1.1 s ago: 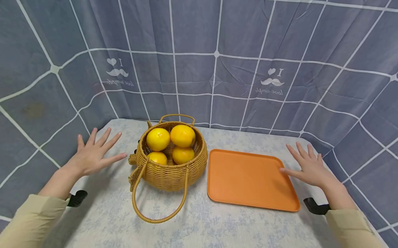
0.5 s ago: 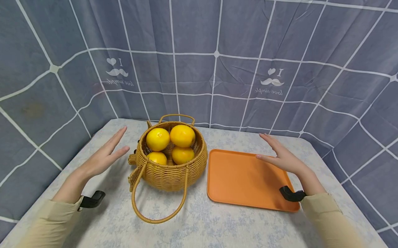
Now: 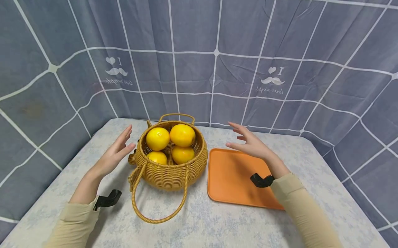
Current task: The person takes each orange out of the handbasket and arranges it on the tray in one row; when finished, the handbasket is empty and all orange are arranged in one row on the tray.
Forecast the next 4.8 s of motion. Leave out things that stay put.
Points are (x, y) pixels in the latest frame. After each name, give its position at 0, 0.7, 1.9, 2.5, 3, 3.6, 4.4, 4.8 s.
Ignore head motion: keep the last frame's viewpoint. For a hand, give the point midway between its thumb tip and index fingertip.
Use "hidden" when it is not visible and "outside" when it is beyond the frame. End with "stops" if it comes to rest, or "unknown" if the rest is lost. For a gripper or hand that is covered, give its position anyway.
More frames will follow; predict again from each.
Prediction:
left hand: (130, 135) (143, 139) stops
right hand: (226, 133) (196, 124) (180, 129) (180, 134) (179, 137) (176, 138) (177, 137) (178, 134)

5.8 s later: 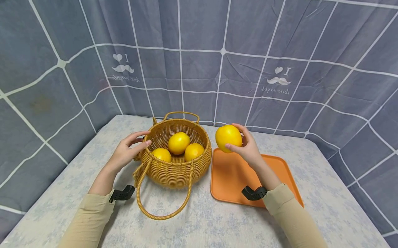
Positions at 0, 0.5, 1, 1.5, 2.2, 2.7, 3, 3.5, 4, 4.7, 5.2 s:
orange: (228, 138) (232, 155) (228, 160) (225, 163) (224, 163) (222, 164) (222, 164) (221, 167) stops
right hand: (227, 135) (233, 149) (226, 154) (220, 157) (218, 160) (218, 162) (218, 162) (225, 161) (228, 140) (185, 110) (159, 113)

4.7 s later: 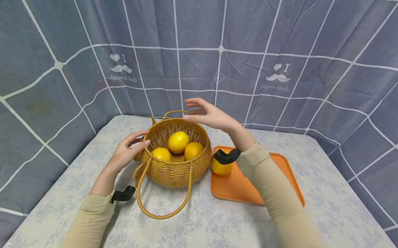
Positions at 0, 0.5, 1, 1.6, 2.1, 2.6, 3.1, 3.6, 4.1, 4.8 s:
right hand: (183, 109) (157, 113) (156, 123) (158, 131) (154, 134) (160, 140) (168, 146) (168, 147) (170, 148) (166, 136)

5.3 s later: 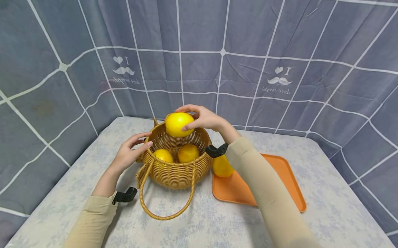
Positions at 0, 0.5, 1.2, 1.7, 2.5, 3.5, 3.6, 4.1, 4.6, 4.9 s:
orange: (180, 125) (197, 115) (235, 121) (252, 143) (256, 159) (249, 167) (248, 167) stops
right hand: (177, 121) (197, 110) (237, 116) (252, 136) (255, 151) (243, 159) (242, 159) (240, 161) stops

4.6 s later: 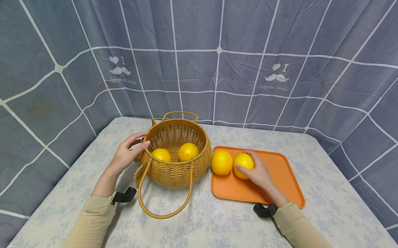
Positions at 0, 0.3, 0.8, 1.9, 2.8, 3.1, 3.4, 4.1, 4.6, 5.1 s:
right hand: (237, 159) (237, 159) (236, 159) (235, 161) (236, 160) (237, 159) (238, 148) (206, 118) (174, 125) (170, 142)

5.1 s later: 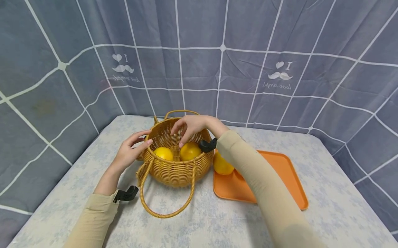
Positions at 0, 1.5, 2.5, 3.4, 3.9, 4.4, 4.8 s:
orange: (190, 152) (189, 152) (184, 153) (182, 152) (183, 152) (183, 152) (181, 149)
right hand: (172, 140) (179, 147) (175, 147) (174, 150) (174, 150) (174, 152) (174, 148)

